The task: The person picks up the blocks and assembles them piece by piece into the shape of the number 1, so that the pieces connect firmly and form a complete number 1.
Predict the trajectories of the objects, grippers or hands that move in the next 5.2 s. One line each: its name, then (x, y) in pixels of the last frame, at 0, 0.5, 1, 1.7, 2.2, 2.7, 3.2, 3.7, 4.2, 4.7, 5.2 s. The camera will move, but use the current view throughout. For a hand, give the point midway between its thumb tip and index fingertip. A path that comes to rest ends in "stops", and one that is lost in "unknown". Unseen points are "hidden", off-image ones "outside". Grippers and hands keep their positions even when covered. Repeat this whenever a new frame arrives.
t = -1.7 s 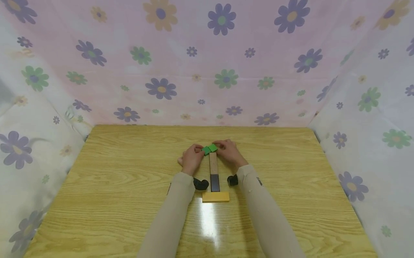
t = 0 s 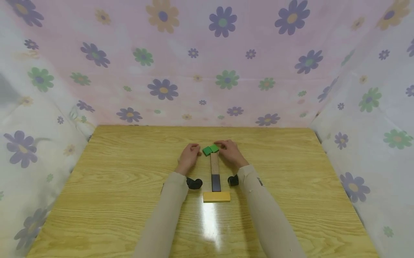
purple square block: hidden (181, 180) (181, 180) (181, 180) (182, 180) (183, 181) (183, 181) (190, 173) (195, 165) (198, 159) (201, 155)
left hand: (203, 145) (192, 152) (188, 161) (180, 180) (184, 181) (185, 184) (186, 183) (194, 174) (198, 165) (201, 160) (203, 156)

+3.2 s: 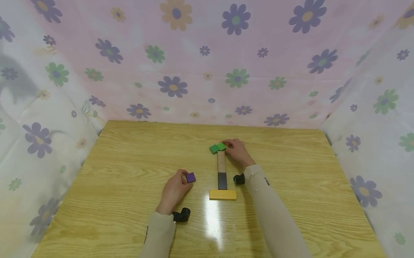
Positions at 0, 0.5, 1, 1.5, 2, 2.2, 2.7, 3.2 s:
purple square block: (190, 178) (197, 171) (202, 163) (206, 156) (209, 153) stops
left hand: (193, 180) (201, 172) (205, 163) (208, 158) (211, 154) stops

